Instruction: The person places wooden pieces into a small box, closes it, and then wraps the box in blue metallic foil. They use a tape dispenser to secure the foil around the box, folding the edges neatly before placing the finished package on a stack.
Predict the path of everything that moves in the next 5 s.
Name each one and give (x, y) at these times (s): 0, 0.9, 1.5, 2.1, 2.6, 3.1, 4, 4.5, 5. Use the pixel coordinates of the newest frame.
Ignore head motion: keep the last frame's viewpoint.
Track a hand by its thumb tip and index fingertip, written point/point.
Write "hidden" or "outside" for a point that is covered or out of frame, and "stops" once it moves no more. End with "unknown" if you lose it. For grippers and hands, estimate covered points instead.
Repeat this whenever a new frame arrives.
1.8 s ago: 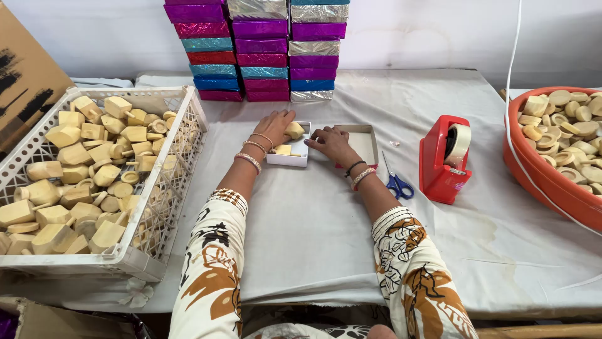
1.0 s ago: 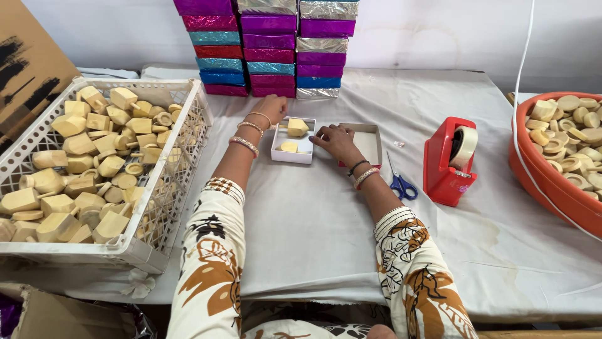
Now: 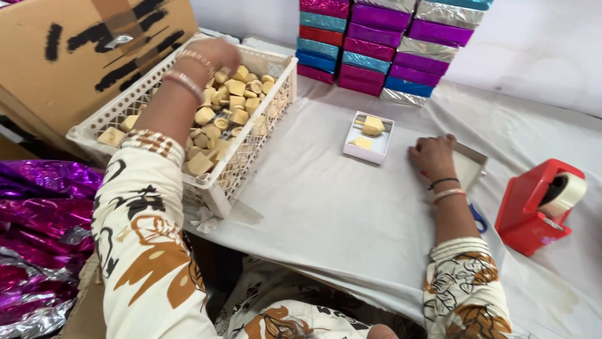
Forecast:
small round wooden top: hidden hidden hidden hidden hidden (395, 103) (399, 116) (402, 120) (400, 115)
left hand: (232, 72)/(228, 70) (219, 113)/(228, 115) (226, 136)/(220, 124) (225, 133)/(218, 125) (246, 80)/(237, 77) (395, 103)/(393, 94) (395, 119)/(405, 112) (398, 126)/(411, 117) (400, 127)/(409, 109)
right hand: (409, 147)/(417, 151) (419, 145)/(425, 146) (421, 143)/(426, 144) (422, 142)/(427, 143) (419, 134)/(424, 135) (418, 108)/(414, 100) (406, 121)/(405, 115) (408, 119)/(405, 115) (412, 118)/(407, 109)

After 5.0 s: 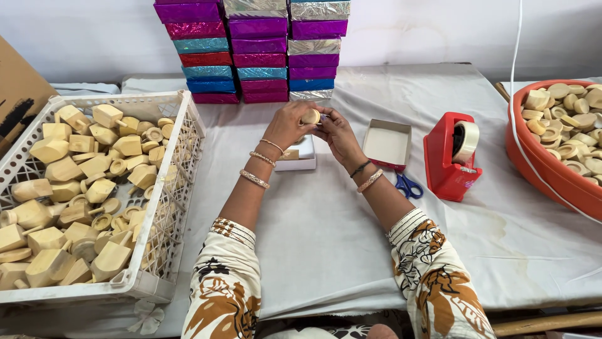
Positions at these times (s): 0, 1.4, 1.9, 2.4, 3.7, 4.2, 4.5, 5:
small round wooden top: (310, 117) (317, 117) (307, 121) (303, 133) (305, 147) (305, 147) (305, 147) hidden
printed white and pink box lid: (387, 144) (387, 144) (387, 144) (387, 144) (366, 124) (300, 110) (293, 123) (295, 129)
left hand: (315, 128)/(317, 109) (314, 128)/(315, 109) (315, 123)/(303, 118) (305, 139)/(300, 120) (282, 112)/(278, 112) (275, 105)/(266, 90) (282, 109)/(285, 102) (285, 119)/(277, 112)
right hand: (323, 116)/(315, 109) (313, 123)/(321, 111) (305, 134)/(314, 113) (321, 135)/(321, 123) (360, 134)/(352, 124) (329, 113)/(331, 98) (316, 125)/(314, 115) (316, 129)/(320, 130)

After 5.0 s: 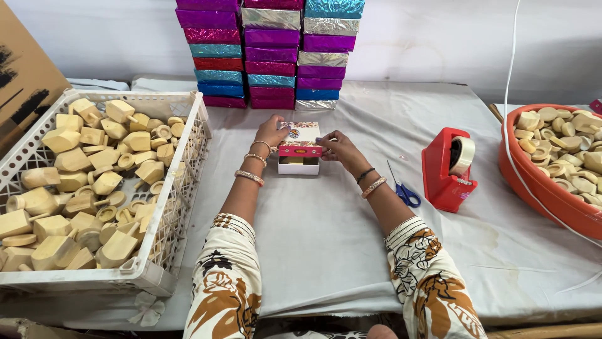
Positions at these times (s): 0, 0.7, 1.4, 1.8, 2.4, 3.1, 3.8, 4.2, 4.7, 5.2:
left hand: (289, 127)/(282, 120) (290, 150)/(288, 129) (271, 81)/(268, 71) unknown
right hand: (320, 138)/(323, 139) (316, 156)/(321, 142) (321, 145)/(325, 131) (323, 143)/(326, 130) (326, 138)/(331, 126) (325, 138)/(330, 126) (308, 128)/(318, 111) (45, 298)/(23, 265) (7, 320)/(16, 309) (21, 338)/(24, 323)

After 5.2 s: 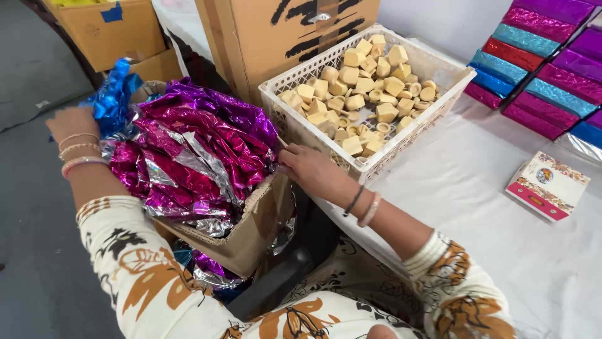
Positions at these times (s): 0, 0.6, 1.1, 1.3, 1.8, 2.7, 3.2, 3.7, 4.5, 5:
blue and silver foil sheet: (111, 99) (259, 18) outside outside outside outside (580, 177) (588, 115) (586, 107) (564, 117)
left hand: (85, 114)/(86, 112) outside outside/(601, 119) outside (586, 139)/(583, 131) outside outside (563, 130)/(541, 132) (573, 177)/(600, 147) (551, 188)/(551, 180)
right hand: (280, 171)/(285, 164) (497, 180)/(497, 174) outside outside outside outside outside outside outside outside

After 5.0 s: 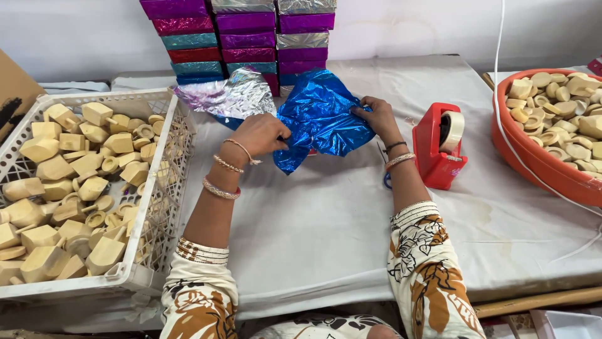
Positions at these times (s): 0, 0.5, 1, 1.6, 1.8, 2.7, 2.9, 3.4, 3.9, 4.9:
blue and silver foil sheet: (237, 102) (229, 106) (221, 138) (231, 160) (235, 153) (266, 163) (268, 166) (270, 167) (262, 169) (262, 169)
blue foil sheet: (322, 115) (320, 119) (301, 115) (312, 118) (317, 111) (342, 127) (340, 132) (357, 138) (344, 132) (367, 135)
blue-handled scissors: (387, 173) (387, 173) (387, 173) (387, 173) (387, 173) (387, 173) (387, 173) (387, 173) (387, 173) (398, 188)
left hand: (285, 147)/(280, 142) (283, 156)/(278, 151) (297, 151)/(297, 142) (300, 158)/(298, 150) (296, 165)/(304, 156) (311, 161)/(295, 124) (310, 163)/(295, 123) (310, 154)/(302, 127) (312, 151)/(321, 128) (369, 164)/(378, 144)
right hand: (352, 109)/(357, 109) (349, 113)/(354, 111) (322, 154)/(309, 139) (319, 152)/(315, 144) (332, 141)/(328, 137) (311, 137)/(301, 125) (318, 136)/(314, 129) (338, 134)/(335, 122) (366, 120)/(374, 110) (399, 182)/(405, 164)

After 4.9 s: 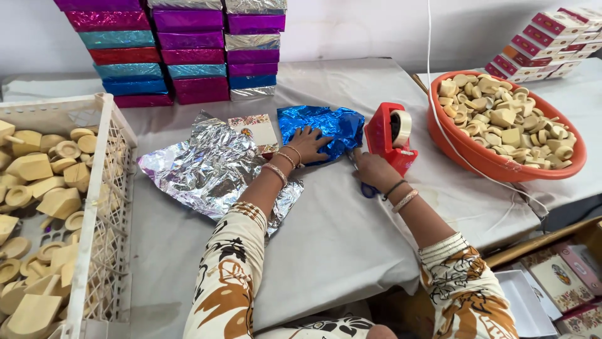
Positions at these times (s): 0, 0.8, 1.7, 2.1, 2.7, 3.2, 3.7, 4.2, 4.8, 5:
blue and silver foil sheet: (218, 174) (218, 174) (218, 174) (153, 210) (210, 143) (222, 148) (236, 168) (238, 158) (238, 159) (233, 164)
blue foil sheet: (322, 131) (336, 139) (344, 144) stops
blue-handled scissors: (363, 177) (344, 113) (350, 146) stops
left hand: (326, 159)/(332, 139) (351, 173)/(354, 158) (280, 73)/(291, 90) (277, 64)/(293, 86) (243, 150)/(231, 139) (251, 176)/(256, 165) (278, 197)/(283, 188) (244, 167)/(229, 143) (221, 164)/(201, 158) (254, 167)/(246, 142)
right hand: (356, 173)/(359, 156) (344, 118)/(342, 104) (262, 179)/(246, 168) (226, 172)/(217, 161) (270, 144)/(259, 131) (279, 137)/(268, 125) (287, 131)/(274, 122) (281, 131)/(274, 121) (282, 132)/(276, 117) (280, 130)/(278, 111)

